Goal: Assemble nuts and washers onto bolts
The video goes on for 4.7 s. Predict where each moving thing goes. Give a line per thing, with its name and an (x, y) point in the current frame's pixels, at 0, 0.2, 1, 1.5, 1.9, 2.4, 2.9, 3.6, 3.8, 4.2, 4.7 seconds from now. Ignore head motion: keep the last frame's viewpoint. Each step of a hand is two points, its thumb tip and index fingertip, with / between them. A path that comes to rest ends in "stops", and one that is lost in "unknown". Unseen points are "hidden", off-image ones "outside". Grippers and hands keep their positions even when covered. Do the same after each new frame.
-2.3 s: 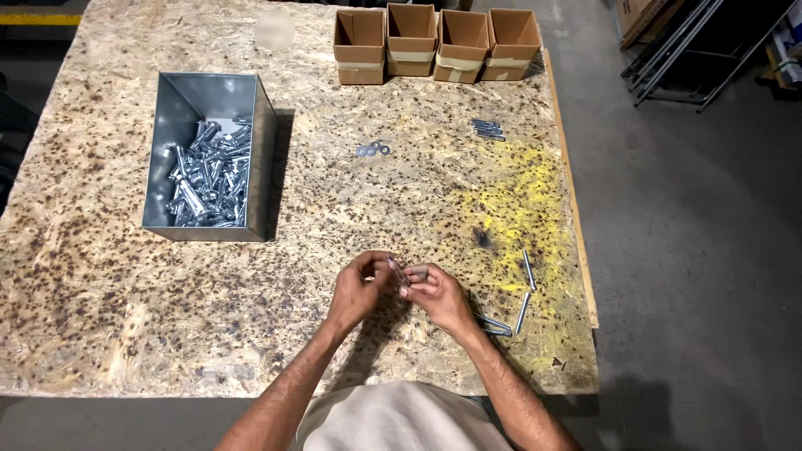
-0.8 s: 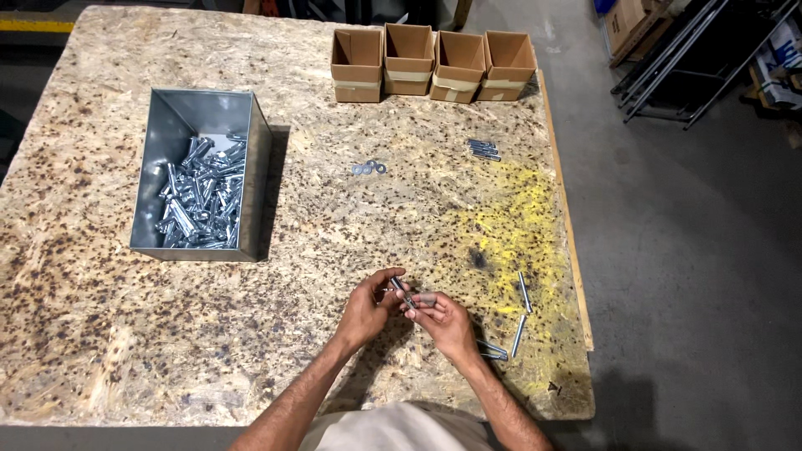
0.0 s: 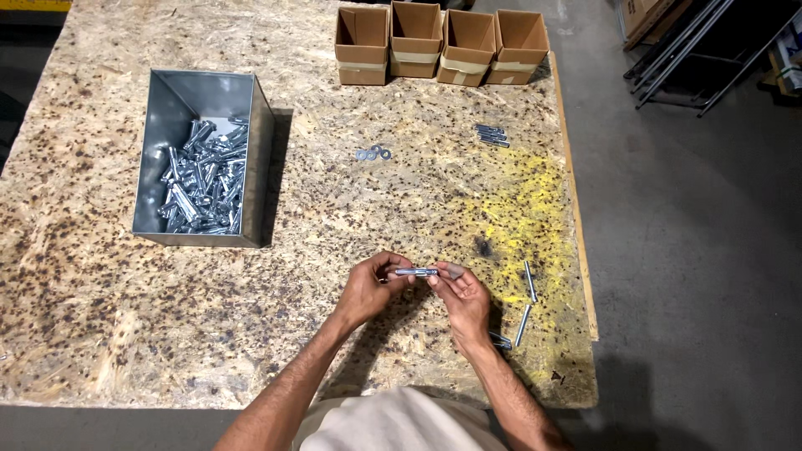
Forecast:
steel anchor sleeve: (416, 272) (420, 279) (415, 279) (392, 252) (398, 252) (407, 258) (405, 262) (410, 268) (410, 269) (410, 265) (429, 253)
long steel bolt: (530, 282) (530, 282) (524, 270) (421, 289) (415, 284) (419, 279) (417, 275) (419, 277) (418, 277) (415, 273) (430, 255)
left hand: (411, 283)/(408, 268) (414, 289)/(416, 278) (406, 299)/(407, 290) (400, 269)/(393, 257) (407, 272)/(399, 254) (411, 276)/(403, 240) (408, 271)/(399, 246) (411, 278)/(403, 248) (411, 281)/(407, 250) (412, 280)/(404, 242) (379, 185)/(384, 178)
right hand: (432, 281)/(440, 263) (435, 285)/(444, 267) (527, 280)/(530, 282) (436, 304)/(430, 292) (426, 297)/(423, 290) (422, 292)/(434, 268) (424, 288)/(434, 272) (420, 292)/(427, 271) (424, 291)/(427, 273) (422, 295)/(424, 271) (436, 278)/(440, 263)

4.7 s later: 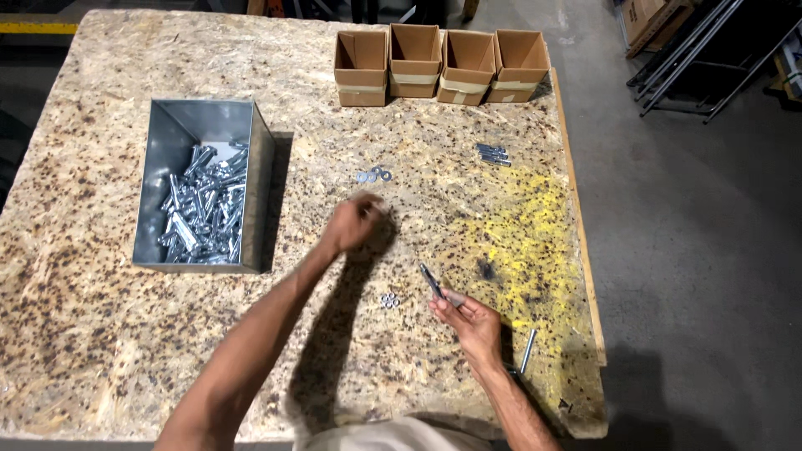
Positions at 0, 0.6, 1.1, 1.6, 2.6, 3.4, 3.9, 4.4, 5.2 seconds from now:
steel anchor sleeve: (431, 281) (431, 275) (438, 282) (434, 277) (445, 299) (423, 301) (423, 305) (422, 300) (422, 310)
long steel bolt: (432, 283) (433, 276) (439, 283) (435, 279) (447, 302) (425, 304) (426, 306) (425, 301) (425, 311)
flat steel washer: (362, 177) hidden hidden (422, 262) (438, 286) (411, 297) (412, 301) (412, 293) (409, 304)
left hand: (380, 211)/(385, 203) (349, 185)/(353, 183) (366, 186)/(363, 182) (415, 273)/(420, 265) (377, 305)/(385, 296) (405, 310)/(408, 294) (396, 310)/(414, 303) (382, 312)/(404, 312) (403, 305)/(404, 295)
right hand: (439, 307)/(443, 290) (441, 299)/(444, 285) (447, 306)/(450, 290) (438, 303)/(442, 285) (449, 317)/(453, 299) (446, 323)/(447, 306) (441, 325)/(441, 307) stops

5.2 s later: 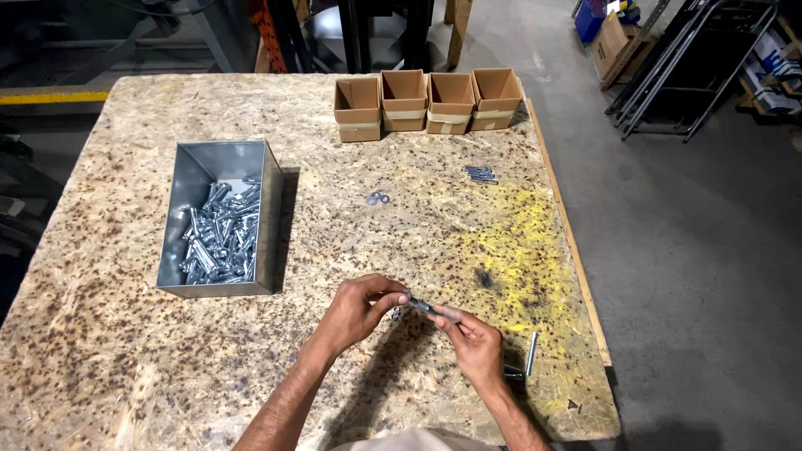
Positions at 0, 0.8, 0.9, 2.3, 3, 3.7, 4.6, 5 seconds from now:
long steel bolt: hidden hidden hidden hidden (502, 361) (484, 346) (438, 320) (440, 321)
left hand: (404, 298)/(404, 291) (399, 298)/(403, 296) (397, 297)/(401, 297) (241, 240)/(239, 228) (222, 267)/(228, 255) (405, 322)/(409, 309) (420, 319)/(423, 324) (423, 331)/(422, 329)
right hand: (440, 323)/(439, 307) (439, 320)/(436, 306) (439, 317)/(435, 306) (445, 309)/(441, 288) (430, 349)/(423, 338) (483, 352)/(489, 350) (453, 286)/(449, 283) (470, 202)/(479, 180)

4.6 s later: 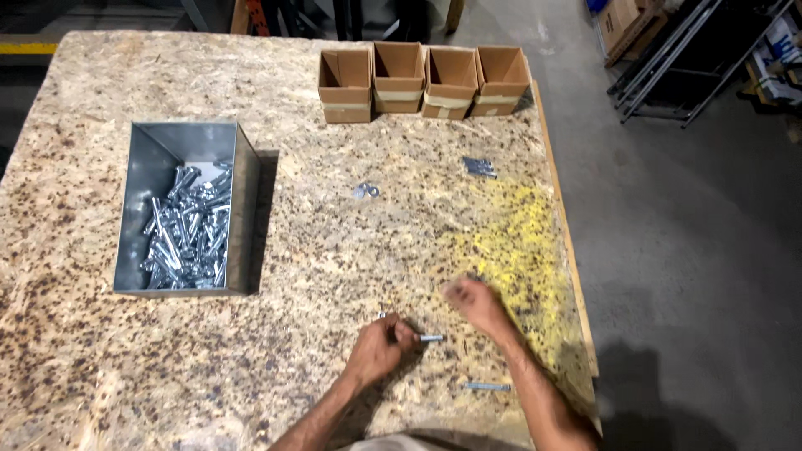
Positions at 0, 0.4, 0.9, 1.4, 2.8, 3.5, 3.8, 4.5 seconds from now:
long steel bolt: (427, 338) (428, 337) (430, 338) (410, 333) (409, 343) (411, 341) (414, 331) (432, 316)
steel anchor sleeve: hidden (481, 171) (471, 208) (441, 301) (442, 304) (426, 314) (419, 321) (435, 312)
left hand: (408, 333)/(411, 339) (411, 345)/(409, 343) (412, 345)/(410, 343) (393, 345)/(393, 331) (405, 364)/(409, 344) (401, 357)/(404, 337) (407, 344)/(391, 311) (358, 217)/(358, 207)
right hand: (443, 297)/(440, 291) (466, 202)/(476, 177) (469, 216)/(469, 204) (451, 305)/(435, 303) (440, 307)/(445, 283) (426, 322)/(432, 292) (407, 338)/(413, 312) (423, 330)/(424, 313)

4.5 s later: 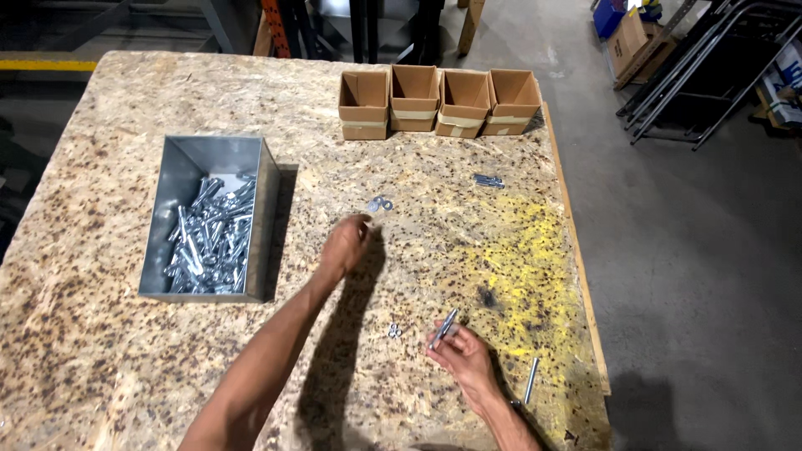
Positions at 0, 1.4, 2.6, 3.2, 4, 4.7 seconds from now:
long steel bolt: (444, 330) (432, 331) (431, 330) (435, 330) (423, 324) (422, 319)
steel anchor sleeve: (446, 326) (431, 328) (429, 327) (435, 333) (419, 320) (418, 315)
flat steel washer: (372, 207) (425, 326) (419, 320) (427, 325) (411, 306) (405, 300)
left hand: (372, 231)/(372, 221) (425, 339)/(425, 318) (423, 335)/(426, 312) (429, 341)/(429, 301) (420, 328)/(415, 293) (416, 328)/(394, 274)

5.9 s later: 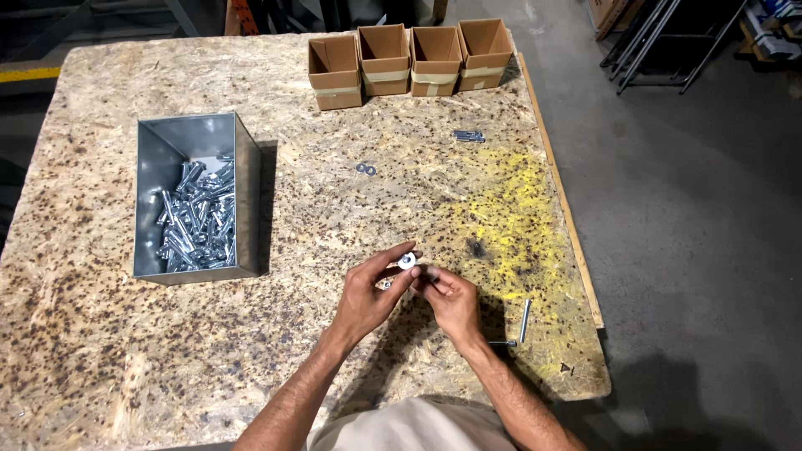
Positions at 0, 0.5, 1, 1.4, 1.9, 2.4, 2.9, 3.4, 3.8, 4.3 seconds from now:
long steel bolt: (412, 267) (428, 261) (443, 253) (430, 261) (422, 282) (421, 287) (414, 278) (412, 278) stops
steel anchor sleeve: hidden hidden hidden hidden (420, 281) (418, 286) (412, 276) (410, 276) stops
flat steel washer: (407, 261) (425, 257) (441, 249) (426, 257) (415, 273) (408, 280) (403, 268) (399, 267) (397, 269) (392, 268)
small hex nut: hidden hidden hidden hidden (407, 272) (402, 279) (400, 266) (393, 268) stops
left hand: (415, 275)/(412, 245) (352, 201)/(357, 187) (394, 259)/(397, 254) (398, 289)/(398, 279) (407, 281)/(406, 274) (404, 283)/(399, 278) (386, 275)/(402, 264) (390, 274)/(389, 268) stops
right hand: (419, 284)/(420, 267) (432, 277)/(432, 267) (444, 267)/(445, 261) (428, 276)/(430, 265) (425, 294)/(430, 277) (426, 299)/(426, 282) (425, 291)/(424, 273) (423, 291)/(421, 274) stops

